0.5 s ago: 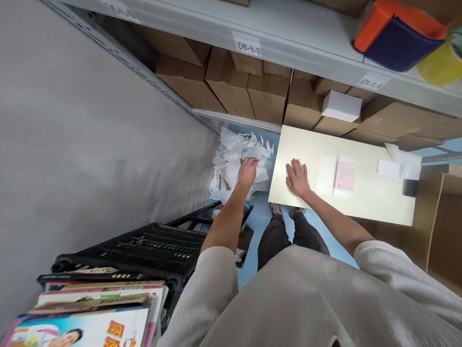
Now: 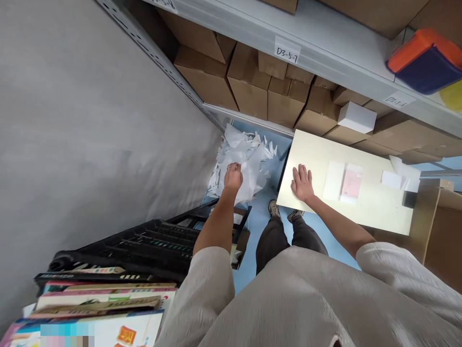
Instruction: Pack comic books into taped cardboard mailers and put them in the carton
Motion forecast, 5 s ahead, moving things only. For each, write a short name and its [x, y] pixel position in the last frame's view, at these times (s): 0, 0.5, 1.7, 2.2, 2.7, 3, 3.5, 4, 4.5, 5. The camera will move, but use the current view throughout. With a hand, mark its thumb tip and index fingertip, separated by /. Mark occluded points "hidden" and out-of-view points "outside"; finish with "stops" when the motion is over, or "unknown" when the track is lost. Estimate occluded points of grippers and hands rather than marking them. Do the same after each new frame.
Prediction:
translucent white sheet: [240, 173] [257, 217] stops
pink slip in clear plastic sleeve: [351, 183] [351, 183] [378, 222] [377, 224] [360, 221] [360, 215] [346, 197] [327, 175] [340, 181] [436, 197]
left hand: [155, 170]/[159, 163] [165, 172]/[164, 163] [255, 181]/[260, 178] [254, 182]/[258, 178] [231, 163]/[233, 160] [232, 177]/[236, 173] [222, 181]/[226, 174] [209, 168]/[213, 159] [208, 169]/[212, 158] [215, 183]/[216, 169]
right hand: [209, 179]/[210, 164] [209, 179]/[210, 164] [262, 187]/[264, 176] [268, 181]/[267, 174] [259, 179]/[254, 172] [250, 183]/[247, 178] [237, 177]/[235, 172] [221, 166]/[220, 159] [223, 169]/[222, 161] [233, 176]/[230, 168]

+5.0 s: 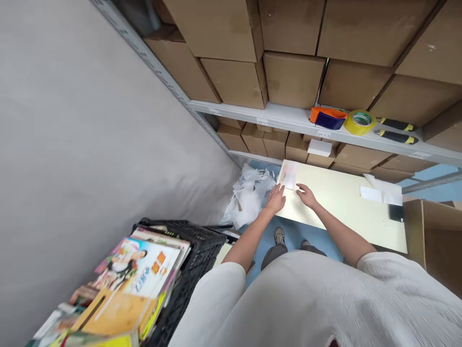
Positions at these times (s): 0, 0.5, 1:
left hand: [199, 195]/[201, 185] [195, 219]/[191, 206] [153, 284]/[143, 270]
right hand: [212, 189]/[211, 183] [204, 206]/[200, 202] [153, 266]/[146, 263]

